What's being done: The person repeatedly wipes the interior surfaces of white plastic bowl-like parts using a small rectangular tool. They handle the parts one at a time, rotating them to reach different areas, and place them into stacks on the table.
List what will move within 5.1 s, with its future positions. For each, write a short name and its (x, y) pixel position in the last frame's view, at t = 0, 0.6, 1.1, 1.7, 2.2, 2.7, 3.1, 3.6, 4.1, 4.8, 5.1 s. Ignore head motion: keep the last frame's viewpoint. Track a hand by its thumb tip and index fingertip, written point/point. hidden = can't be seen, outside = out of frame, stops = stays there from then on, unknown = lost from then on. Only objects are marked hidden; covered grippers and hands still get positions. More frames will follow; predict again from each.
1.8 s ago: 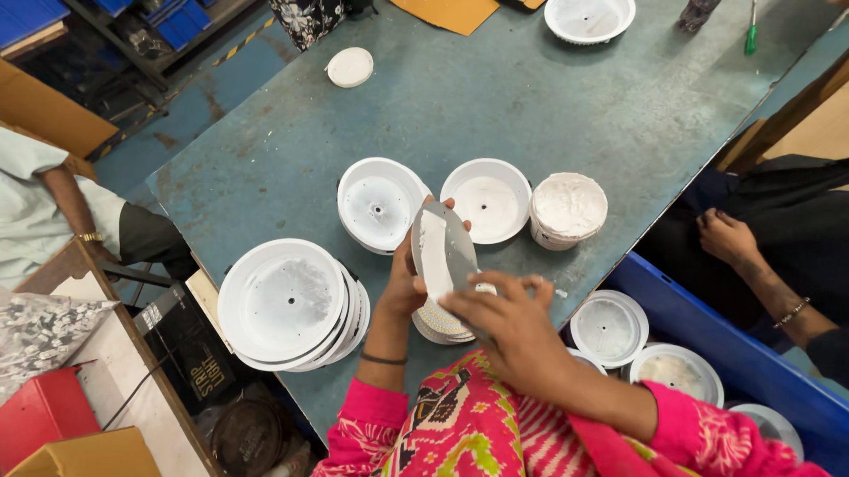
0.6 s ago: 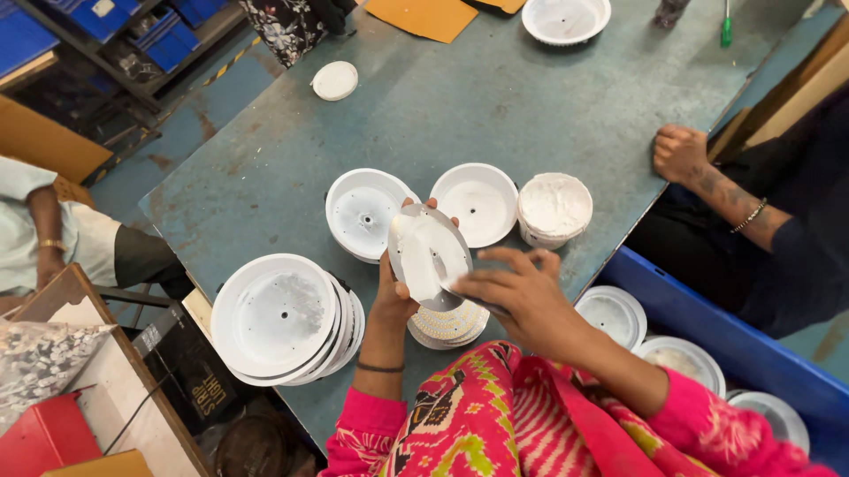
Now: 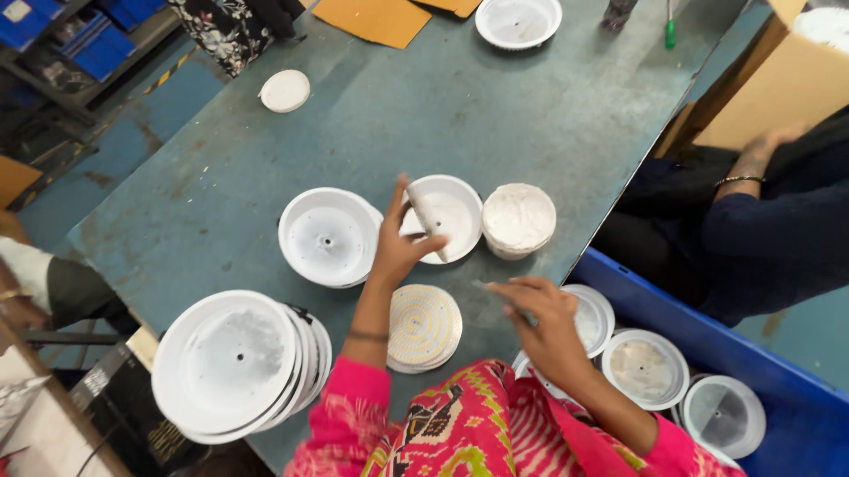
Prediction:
small rectangular metal scraper: (504, 298) (567, 273) (535, 199) (548, 216) (547, 193) (565, 152) (558, 154) (430, 250) (444, 247) (430, 264) (385, 252)
white plastic bowl housing: (329, 236) (329, 236) (342, 227) (398, 255) (392, 275) (417, 270) (415, 266) (428, 270) (415, 270) (396, 264) (404, 263)
left hand: (445, 241)/(405, 180) (469, 233)/(451, 219) (306, 215)/(300, 208) (368, 266)/(357, 245) (358, 290)/(360, 267) (395, 267)/(388, 248) (398, 259)/(390, 242) (386, 252)/(397, 236) (380, 265)/(385, 241) (366, 269)/(360, 246) (363, 268)/(364, 247)
right hand: (505, 311)/(492, 285) (562, 277)/(553, 256) (552, 196)/(554, 194) (549, 213)/(555, 207) (544, 195)/(543, 190) (570, 152)/(569, 149) (556, 151)/(558, 146) (443, 245)/(419, 239) (462, 263)/(441, 258) (432, 271)/(426, 258) (395, 256)/(379, 243)

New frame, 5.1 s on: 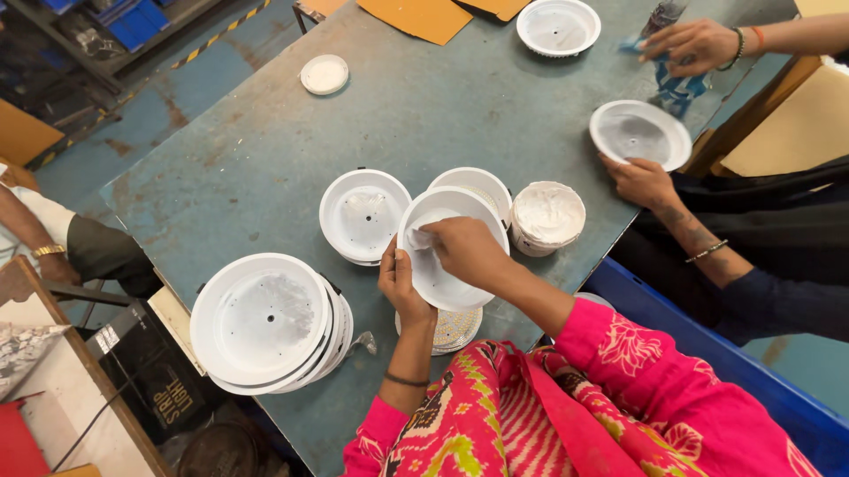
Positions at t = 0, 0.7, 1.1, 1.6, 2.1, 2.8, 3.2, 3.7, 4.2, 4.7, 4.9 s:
small rectangular metal scraper: (424, 238) (414, 266) (458, 285) (459, 244) (478, 256) (457, 213) (433, 225) (449, 283) (468, 257) (450, 283) (460, 227)
white plastic bowl housing: (451, 248) (449, 248) (455, 259) (470, 287) (457, 268) (456, 242) (442, 240) (446, 251) (448, 244) stops
left hand: (400, 252)/(401, 233) (389, 252)/(401, 230) (396, 237)/(413, 225) (434, 236)/(448, 235) (412, 248)/(418, 226) (410, 257)/(396, 226) (390, 258)/(385, 226) (385, 249)/(392, 221) (391, 252)/(390, 220) (400, 255)/(389, 221) (405, 257)/(392, 223)
right hand: (434, 243)/(420, 229) (428, 277)/(412, 264) (477, 309)/(455, 303) (486, 261)/(457, 258) (501, 277)/(475, 257) (462, 225)/(453, 204) (437, 239)/(423, 218) (478, 304)/(451, 295) (477, 271)/(457, 240) (460, 296)/(442, 264) (468, 244)/(452, 218)

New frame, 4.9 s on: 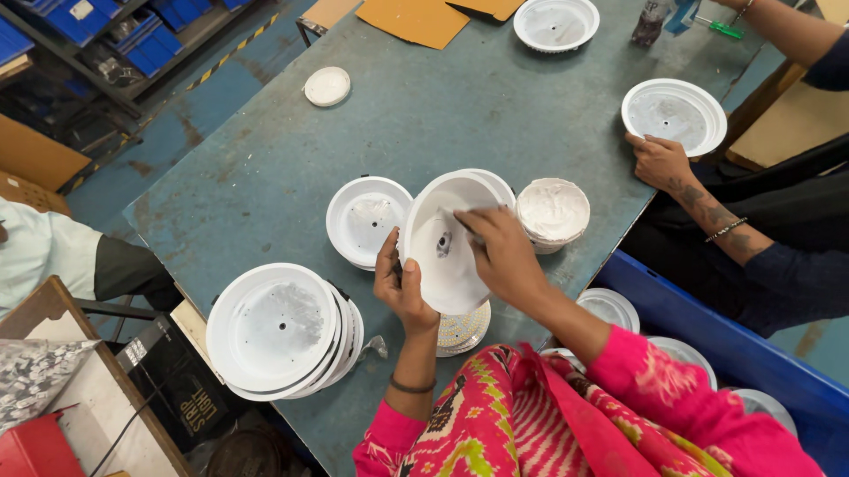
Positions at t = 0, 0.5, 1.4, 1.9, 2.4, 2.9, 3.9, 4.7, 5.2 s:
small rectangular metal scraper: (464, 229) (487, 236) (532, 239) (549, 260) (527, 275) (438, 317) (437, 307) (484, 346) (492, 302)
white plastic bowl housing: (455, 242) (450, 246) (444, 227) (460, 223) stops
round LED plate with metal back: (459, 330) (459, 330) (459, 330) (459, 330) (378, 344) outside (339, 446) (286, 469) hidden
left hand: (411, 262)/(396, 229) (409, 263)/(396, 234) (401, 207)/(403, 200) (408, 208)/(405, 202) (455, 344)/(437, 274) (386, 340)/(410, 258) (366, 326)/(412, 260) (349, 336)/(379, 245) (368, 346)/(390, 247)
right hand: (474, 246)/(456, 220) (490, 245)/(477, 222) (530, 247)/(519, 222) (545, 264)/(538, 243) (533, 287)/(522, 269) (449, 325)/(412, 303) (459, 313)/(420, 301) (480, 347)/(465, 330) (499, 297)/(498, 281)

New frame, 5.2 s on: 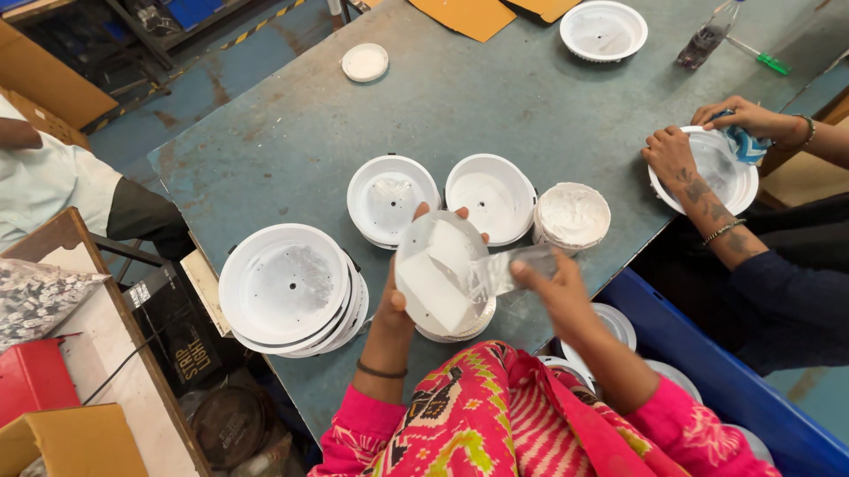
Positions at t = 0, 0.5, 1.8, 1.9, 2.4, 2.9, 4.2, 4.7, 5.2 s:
small rectangular metal scraper: (512, 270) (488, 298) (488, 265) (453, 262) (443, 335) (446, 368) (490, 299) (582, 319) (589, 294)
round LED plate with metal back: (443, 273) (436, 260) (440, 296) (438, 301) (347, 337) (346, 343) (420, 242) (491, 186) (491, 195)
left hand: (401, 281)/(429, 199) (391, 274)/(408, 192) (413, 312)/(435, 214) (411, 313)/(430, 214) (347, 347)/(357, 233) (354, 356)/(335, 243) (408, 294)/(420, 204) (495, 233)/(524, 178) (499, 216)/(489, 190)
right hand: (521, 265)/(521, 252) (495, 296)/(477, 269) (502, 275)/(466, 256) (469, 275)/(434, 256) (447, 337)/(413, 324) (454, 369)/(426, 353) (496, 307)/(479, 287) (581, 325)/(573, 301) (586, 302)/(582, 276)

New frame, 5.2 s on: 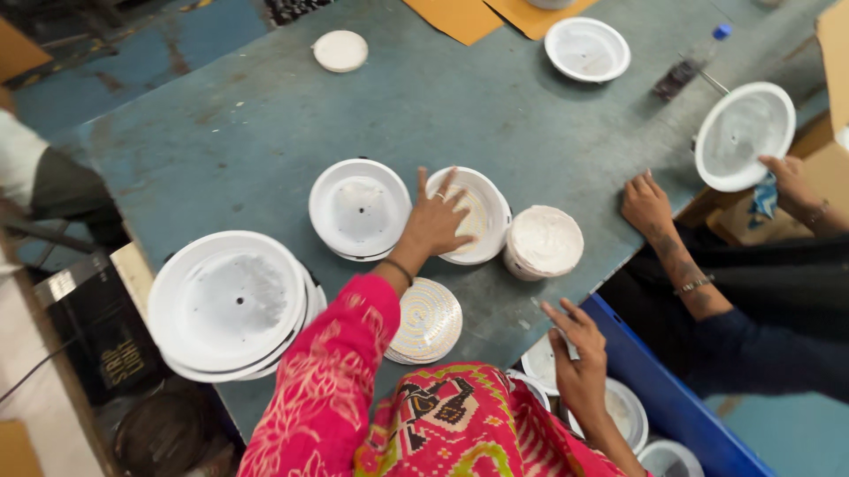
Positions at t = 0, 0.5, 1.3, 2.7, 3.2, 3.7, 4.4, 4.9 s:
small rectangular metal scraper: (556, 327) (564, 224) (545, 238) (460, 268) (456, 289) (419, 255) (388, 314) (403, 268)
white plastic bowl housing: (359, 207) (363, 206) (459, 306) (457, 280) (433, 279) (416, 282) (407, 294) (415, 296)
left hand: (471, 232)/(462, 204) (331, 184)/(324, 183) (427, 294)/(419, 269) (416, 263)/(426, 251) (395, 275)/(395, 248) (366, 280)/(365, 255) (343, 289)/(355, 262) (372, 295)/(365, 267)
right hand: (552, 335)/(550, 308) (573, 227)/(572, 221) (543, 238)/(551, 239) (484, 277)/(452, 266) (489, 305)/(457, 297) (429, 265)/(421, 253) (401, 319)/(383, 314) (401, 266)/(402, 256)

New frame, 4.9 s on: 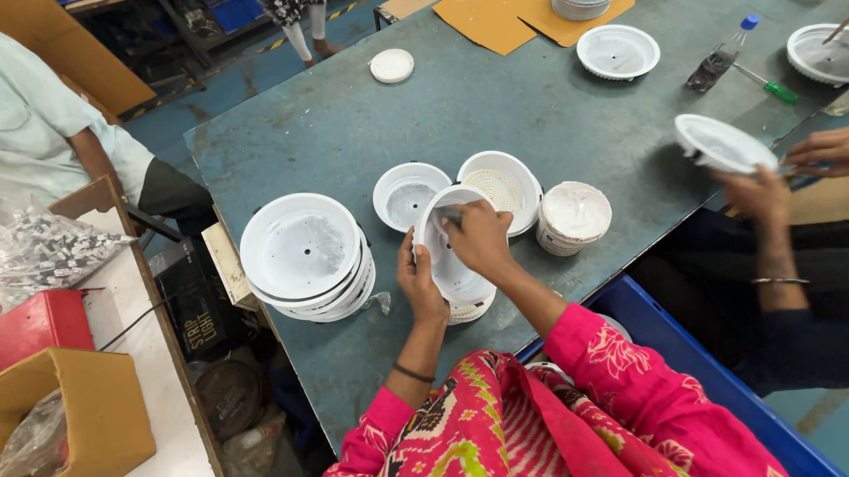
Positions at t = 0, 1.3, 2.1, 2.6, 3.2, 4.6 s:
small rectangular metal scraper: (447, 228) (485, 234) (468, 229) (470, 263) (453, 261) (446, 276)
white plastic bowl housing: (458, 246) (465, 266) (467, 256) (462, 244) (460, 236) (467, 237)
left hand: (420, 245)/(415, 226) (434, 244)/(446, 213) (433, 246)/(431, 208) (430, 254)/(417, 213) (420, 242)/(410, 219) (410, 231)/(417, 208)
right hand: (446, 225)/(447, 219) (509, 250)/(479, 240) (502, 240)/(470, 225) (481, 292)/(470, 262) (460, 274)/(450, 258) (467, 293)/(437, 267)

